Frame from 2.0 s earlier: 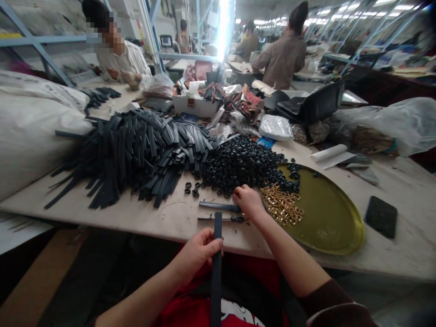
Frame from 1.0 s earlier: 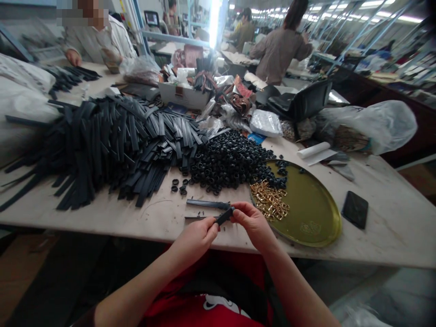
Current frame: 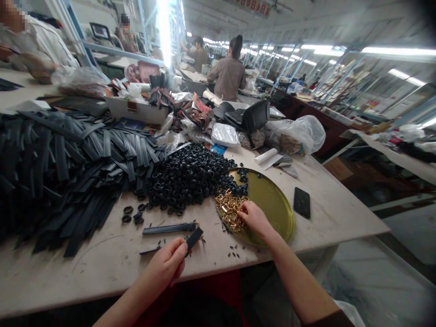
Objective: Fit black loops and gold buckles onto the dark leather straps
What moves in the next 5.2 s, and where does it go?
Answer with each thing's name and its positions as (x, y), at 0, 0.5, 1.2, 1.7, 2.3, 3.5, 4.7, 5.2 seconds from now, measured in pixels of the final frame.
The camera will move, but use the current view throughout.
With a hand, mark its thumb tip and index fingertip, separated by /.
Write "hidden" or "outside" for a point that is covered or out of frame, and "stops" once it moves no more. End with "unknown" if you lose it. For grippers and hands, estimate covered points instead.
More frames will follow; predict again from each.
dark leather strap: (179, 253) (181, 248) (170, 276) (171, 257) (181, 268) (183, 267) (177, 257) (170, 262)
gold buckle: (238, 213) (201, 240) (190, 260) (189, 243) (183, 261) (186, 266) (198, 243) (192, 251)
small black loop: hidden hidden hidden hidden hidden hidden (238, 197) (195, 249)
left hand: (190, 244)/(186, 259) (200, 238)/(197, 244) (190, 267)/(188, 268) (182, 252)/(185, 260) (186, 269)/(186, 273) (191, 274)/(185, 286) (190, 255)/(184, 266) (185, 256)/(186, 263)
right hand: (240, 211)/(241, 212) (205, 233)/(204, 235) (191, 264)/(195, 262) (192, 254)/(193, 246) (187, 262)/(188, 265) (188, 265)/(193, 267) (238, 198)/(238, 200) (194, 253)/(198, 251)

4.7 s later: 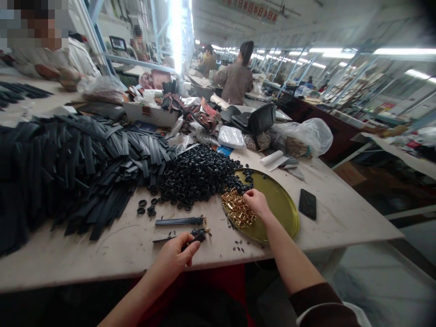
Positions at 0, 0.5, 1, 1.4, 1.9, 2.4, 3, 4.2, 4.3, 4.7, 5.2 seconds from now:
dark leather strap: (187, 243) (182, 246) (183, 243) (185, 241) (183, 255) (182, 270) (187, 260) (176, 234) (174, 233) (172, 231) (176, 231)
gold buckle: (206, 233) (205, 233) (205, 233) (206, 234) (206, 235) (200, 258) hidden hidden hidden hidden (205, 225)
small black loop: (244, 194) (204, 235) (196, 235) (195, 233) (196, 247) (197, 272) (194, 258) (187, 228) hidden hidden hidden
dark leather strap: hidden hidden hidden hidden hidden hidden hidden hidden hidden (124, 170) (150, 228)
left hand: (199, 242)/(194, 251) (196, 240)/(196, 247) (195, 240)/(193, 251) (194, 237)/(196, 244) (189, 253)/(190, 241) (193, 266)/(189, 261) (193, 263)/(194, 261) (181, 225)/(181, 224) (167, 208)/(168, 206) (132, 176)/(130, 174) (104, 244)/(95, 251)
right hand: (244, 196)/(244, 197) (204, 238)/(207, 237) (198, 238)/(199, 231) (196, 235)/(194, 234) (203, 242)/(198, 253) (195, 270)/(193, 268) (196, 256)/(198, 252) (191, 226)/(191, 226) (191, 225)/(189, 223) (192, 226)/(190, 221) (204, 223)/(202, 211)

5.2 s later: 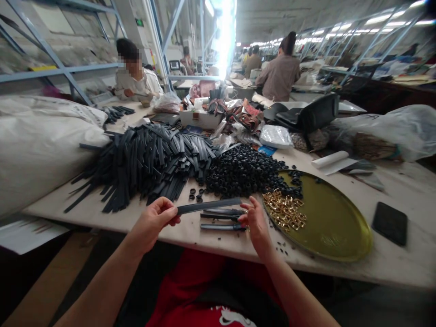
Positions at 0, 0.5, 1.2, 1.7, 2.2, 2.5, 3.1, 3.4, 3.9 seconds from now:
dark leather strap: (206, 205) (223, 231) (207, 239) (210, 237) (220, 238) (224, 239) (228, 235) (235, 237) (231, 233)
small black loop: hidden hidden (230, 202) (232, 203) (237, 221) (240, 221) (244, 227) (243, 233) hidden
left hand: (179, 209)/(173, 212) (208, 238)/(208, 238) (218, 221)/(220, 221) (216, 219)/(221, 226) (228, 228)/(226, 238) (232, 232)/(231, 240) (234, 236)/(232, 245) (242, 237)/(238, 247) (239, 233)/(239, 236)
right hand: (249, 211)/(246, 202) (250, 219)/(248, 216) (231, 201)/(233, 204) (233, 203)/(228, 202) (238, 219)/(238, 220) (242, 220)/(242, 217) (246, 227)/(244, 224) (247, 233)/(245, 230) (283, 213)/(279, 210)

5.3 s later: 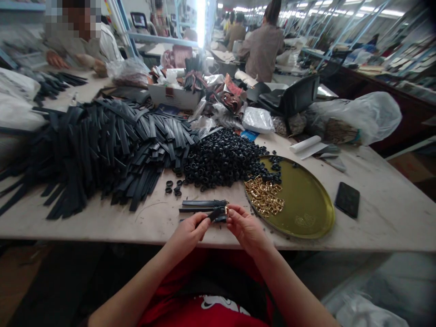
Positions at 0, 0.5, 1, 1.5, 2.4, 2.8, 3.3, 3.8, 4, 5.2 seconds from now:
dark leather strap: (206, 220) (206, 240) (205, 252) (206, 247) (213, 253) (213, 252) (216, 250) (218, 257) (216, 264) (214, 224)
gold buckle: (226, 211) (227, 228) (226, 238) (223, 235) (216, 252) (215, 254) (219, 254) (216, 256) (220, 263) (232, 217)
left hand: (212, 219)/(213, 228) (212, 238)/(216, 245) (214, 253)/(220, 262) (213, 248)/(217, 257) (220, 249)/(217, 259) (217, 248)/(216, 260) (217, 246)/(216, 259) (218, 264)/(217, 267) (225, 272)/(219, 279) (221, 225)/(216, 235)
right hand: (229, 212)/(228, 208) (230, 229)/(229, 224) (226, 241)/(218, 231) (225, 236)/(220, 220) (223, 243)/(223, 246) (216, 254)/(216, 249) (221, 251)/(223, 252) (220, 258)/(225, 260) (223, 262)/(226, 263) (264, 177)/(264, 177)

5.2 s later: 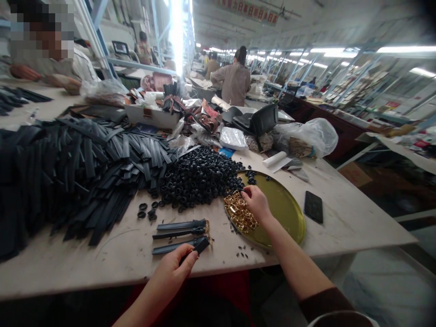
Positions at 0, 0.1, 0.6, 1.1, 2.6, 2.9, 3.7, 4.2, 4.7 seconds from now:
dark leather strap: (191, 251) (192, 249) (183, 253) (184, 253) (188, 286) (186, 283) (189, 301) (190, 308) (191, 297)
gold buckle: (210, 241) (210, 243) hidden hidden (197, 278) (199, 274) hidden hidden hidden
small black loop: (242, 192) (235, 201) (204, 240) (199, 242) (205, 280) (193, 287) (195, 297) (194, 305) hidden
left hand: (198, 251)/(193, 264) (199, 248)/(196, 261) (190, 251)/(191, 263) (192, 252)/(193, 261) (195, 289)/(201, 282) (193, 281)/(193, 263) (193, 314)/(199, 289) (193, 318)/(199, 301) (191, 301)/(191, 319)
right hand: (240, 194)/(241, 193) (235, 202)/(235, 202) (207, 242)/(206, 235) (203, 242)/(200, 234) (202, 276)/(209, 274) (193, 289)/(199, 281) (200, 289)/(198, 286) (198, 303)/(195, 302) (201, 296)/(195, 295)

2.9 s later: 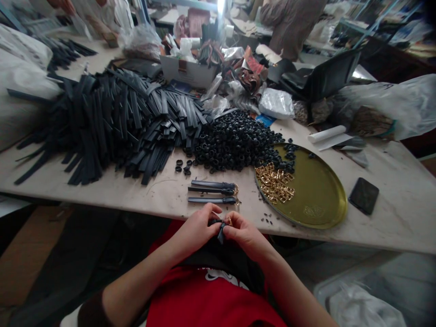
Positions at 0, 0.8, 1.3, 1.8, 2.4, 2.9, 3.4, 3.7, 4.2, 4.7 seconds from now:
dark leather strap: (217, 224) (219, 238) (220, 243) (220, 235) (219, 228) (221, 231) (214, 194) (205, 188) stops
small black loop: (222, 229) (224, 236) (223, 240) hidden hidden hidden hidden hidden hidden hidden
dark leather strap: hidden hidden hidden hidden hidden hidden hidden hidden (181, 138) (210, 229)
left hand: (222, 224)/(222, 213) (223, 245)/(228, 231) (223, 247)/(226, 239) (221, 237)/(219, 249) (220, 227)/(216, 241) (224, 233)/(218, 246) (218, 199)/(218, 200) (190, 155)/(191, 156) (180, 141)/(179, 143) (210, 229)/(210, 225)
right hand: (223, 229)/(227, 226) (228, 231)/(226, 229) (226, 240)/(224, 239) (228, 236)/(223, 235) (226, 233)/(221, 231) (229, 234)/(225, 228) (224, 197)/(222, 196) (223, 190)/(224, 188) (232, 193)/(231, 190) (208, 219)/(205, 218)

